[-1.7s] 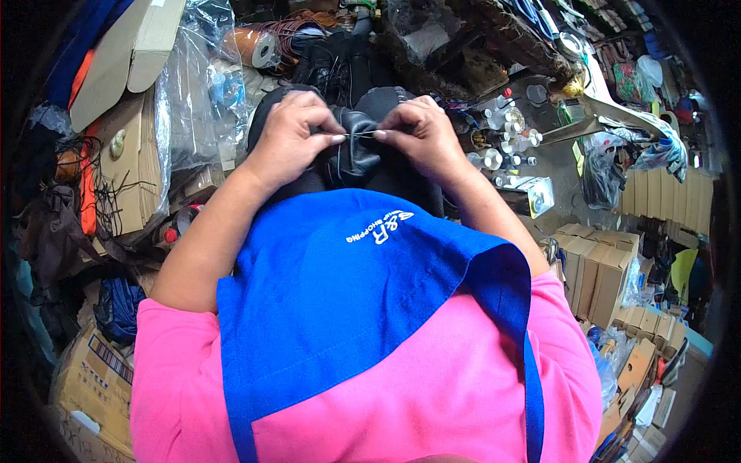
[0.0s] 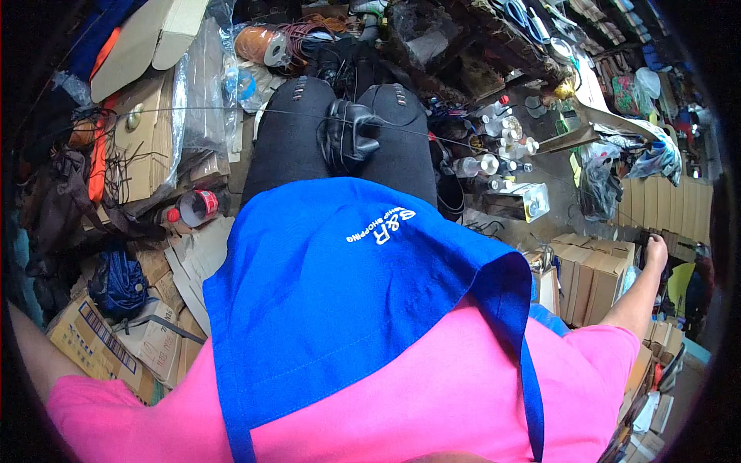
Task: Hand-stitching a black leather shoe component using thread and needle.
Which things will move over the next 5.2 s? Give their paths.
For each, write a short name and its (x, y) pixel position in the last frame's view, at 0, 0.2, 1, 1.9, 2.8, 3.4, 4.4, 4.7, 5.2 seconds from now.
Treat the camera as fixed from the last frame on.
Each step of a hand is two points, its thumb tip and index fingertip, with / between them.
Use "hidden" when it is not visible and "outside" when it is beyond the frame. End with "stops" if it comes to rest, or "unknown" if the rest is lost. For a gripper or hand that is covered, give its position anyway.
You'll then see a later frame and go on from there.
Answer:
black leather shoe piece: (350, 134) (350, 134) (350, 134) (350, 134) (364, 140) (365, 142) (362, 141) (366, 143) (357, 139)
black stitching thread: (350, 120) (355, 123) (354, 122) (351, 126) (352, 134) (355, 134) (356, 136) (358, 137) (352, 131)
steel sewing needle: hidden hidden hidden hidden hidden (384, 127) (374, 134) (377, 135) (356, 131)
right hand: (649, 235)/(653, 234) (562, 173)/(566, 153) (532, 142)/(542, 158) (421, 118)/(413, 96) (419, 133)/(405, 110) (397, 136)/(395, 127) (388, 140)/(387, 131) (390, 140)/(385, 131) (377, 147)/(375, 135)

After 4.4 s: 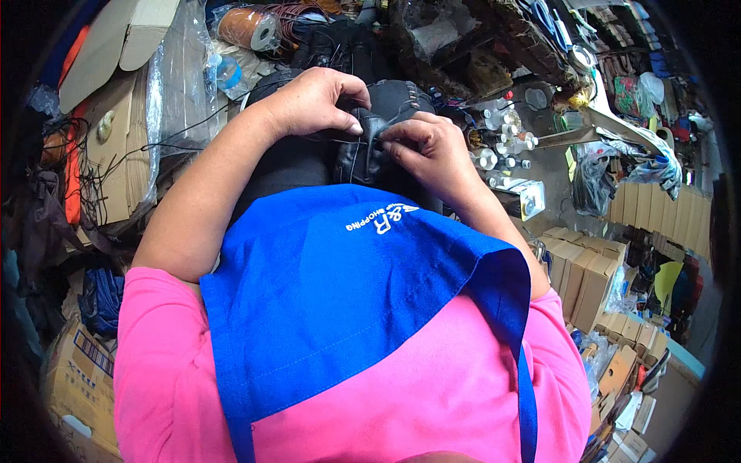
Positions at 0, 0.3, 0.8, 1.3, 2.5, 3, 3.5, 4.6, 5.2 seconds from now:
black stitching thread: (357, 142) (358, 142) (353, 136) (354, 136) (356, 135) (359, 134) (358, 132) (282, 163) (344, 130)
steel sewing needle: (377, 140) (379, 140) (357, 136) (361, 135) (355, 134) (342, 133) hidden hidden hidden
steel sewing needle: hidden hidden hidden (349, 132) (349, 132) (378, 134) hidden hidden hidden
right hand: (393, 148)/(392, 138) (394, 146)/(389, 135) (381, 155)/(379, 142) (398, 147)/(378, 137) (373, 146)/(376, 128) (391, 147)/(396, 139) (462, 149)/(465, 143) (368, 186)/(380, 181) (552, 158)/(554, 148)

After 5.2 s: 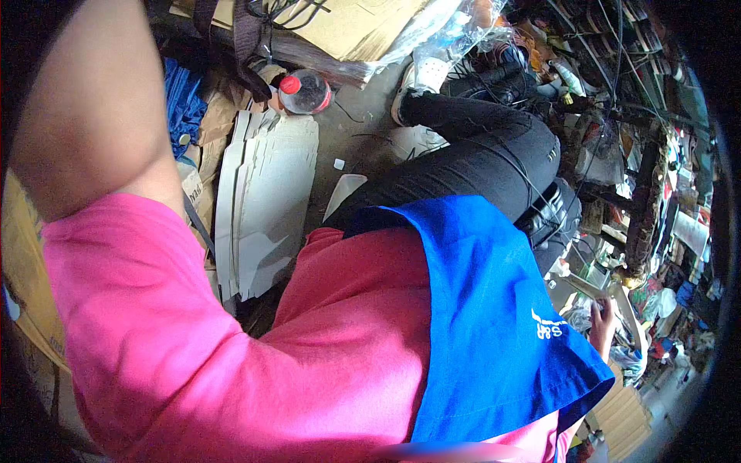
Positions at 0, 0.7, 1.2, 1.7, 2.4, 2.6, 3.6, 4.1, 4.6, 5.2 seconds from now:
black stitching thread: (538, 197) (541, 205) (530, 213) (523, 234) (525, 192) (528, 190) (530, 193) (543, 201) (574, 233) (548, 207)
steel sewing needle: hidden hidden hidden hidden hidden (473, 115) (495, 131) hidden hidden hidden
left hand: (649, 175)/(635, 140) (563, 141)/(573, 126) (341, 170)/(349, 157) (379, 162)/(378, 155) (391, 166)/(395, 159) (428, 145)/(442, 136) (489, 130)/(500, 124) (446, 85)/(420, 74) unknown
right hand: (591, 305)/(596, 300) (555, 282)/(566, 265) (548, 269)/(558, 262) (549, 282)/(559, 276) (551, 264)/(559, 258) (552, 263)/(554, 255) (534, 261)/(541, 253) (542, 277)/(543, 280) (572, 363)/(570, 360) (564, 242)/(556, 252)

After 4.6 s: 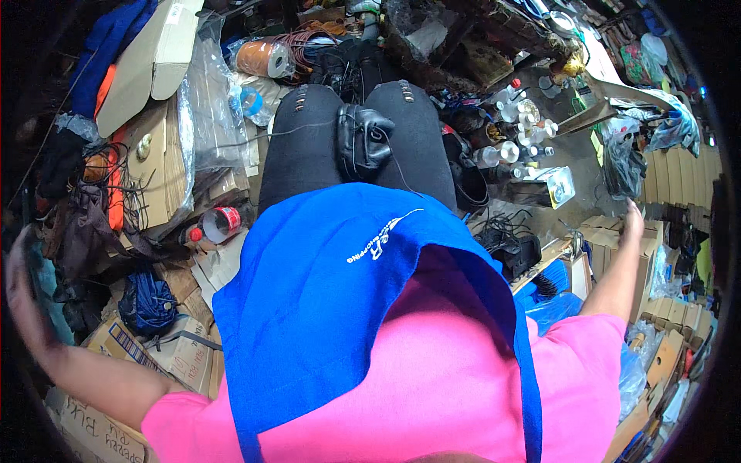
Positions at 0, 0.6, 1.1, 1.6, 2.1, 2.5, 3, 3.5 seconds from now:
black leather shoe piece: (364, 141) (364, 141) (364, 141) (367, 143) (379, 150) (378, 148) (377, 148) (372, 145)
black stitching thread: (360, 127) (364, 128) (361, 130) (363, 132) (375, 145) (373, 143) (371, 143) (365, 136)
steel sewing needle: hidden hidden hidden hidden (409, 113) (399, 138) (395, 139) (367, 131)
left hand: (20, 245)/(22, 235) (332, 137)/(316, 140) (258, 136)/(235, 152) (345, 127)/(368, 103) (367, 138)/(375, 114) (361, 135)/(365, 114) (363, 133)/(368, 111) (363, 130)/(367, 107)
right hand: (631, 195)/(628, 194) (416, 128)/(430, 141) (448, 133)/(477, 143) (395, 132)/(387, 114) (423, 139)/(411, 112) (411, 152)/(410, 144) (409, 145)/(406, 136) (387, 142)/(392, 133)

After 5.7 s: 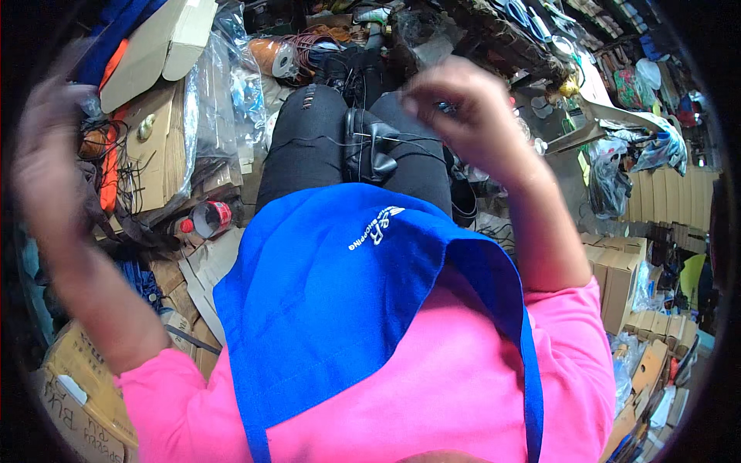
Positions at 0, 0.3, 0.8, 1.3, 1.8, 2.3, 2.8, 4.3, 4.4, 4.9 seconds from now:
steel sewing needle: hidden (353, 135) (364, 136) (367, 138) (369, 137) (386, 141) (384, 140) hidden hidden hidden
steel sewing needle: hidden (385, 140) (379, 139) (379, 141) (379, 140) (362, 137) (367, 137) hidden hidden hidden
right hand: (406, 104)/(408, 91) (398, 154)/(398, 141) (400, 144)/(388, 136) (398, 149)/(387, 136) (398, 150)/(390, 139) (405, 141)/(402, 129) (405, 118)/(404, 109) (504, 112)/(497, 110) (508, 100)/(498, 97) (514, 167)/(507, 147)

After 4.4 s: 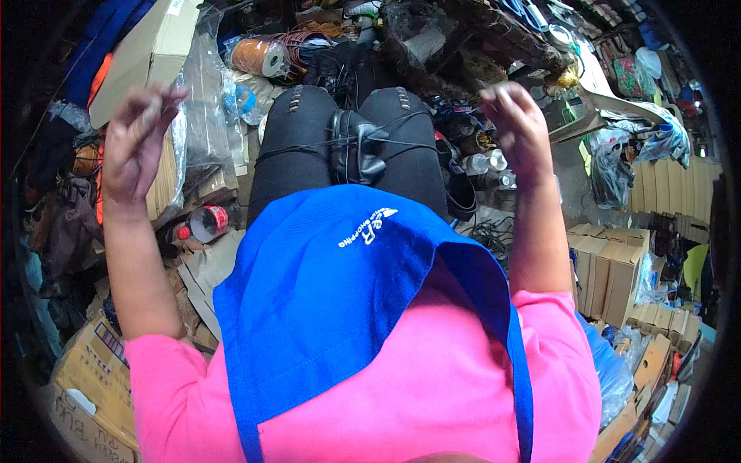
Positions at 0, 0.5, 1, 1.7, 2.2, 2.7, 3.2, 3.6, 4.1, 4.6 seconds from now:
black leather shoe piece: (357, 146) (357, 146) (357, 146) (357, 146) (357, 146) (357, 146) (362, 150) (363, 152) (363, 154) (372, 156)
black stitching thread: (357, 138) (351, 135) (355, 138) (356, 136) (357, 139) (356, 142) (362, 142) (364, 147) (367, 148) (376, 152)
left hand: (150, 108)/(159, 95) (111, 160)/(113, 143) (61, 142)/(61, 120) (258, 149)/(231, 156) (83, 173)/(76, 199) (51, 179)/(44, 158) (338, 130)/(360, 111) (339, 133)/(359, 115) (343, 134)/(364, 117) (360, 140)/(371, 123)
right hand: (503, 94)/(492, 91) (512, 163)/(503, 143) (571, 182)/(573, 160) (461, 135)/(472, 142) (530, 151)/(537, 163) (540, 144)/(535, 134) (393, 142)/(395, 135) (393, 148)/(393, 141) (388, 143)/(389, 136) (393, 149)/(391, 137)

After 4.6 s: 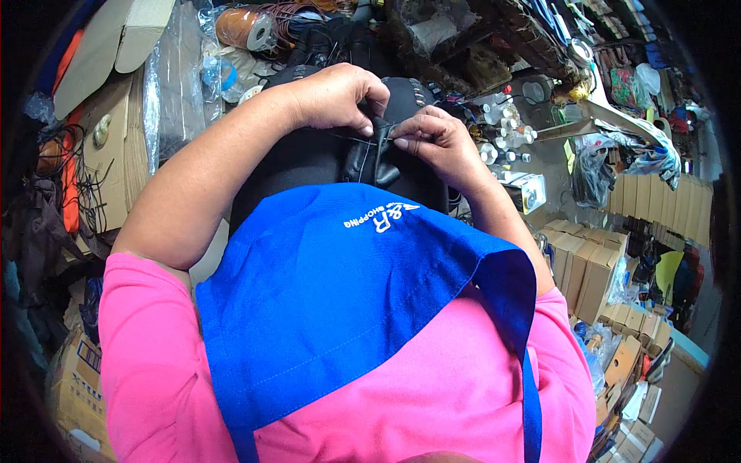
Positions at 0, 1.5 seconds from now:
steel sewing needle: (387, 139) (368, 138)
left hand: (361, 134)/(374, 116) (324, 133)/(340, 125)

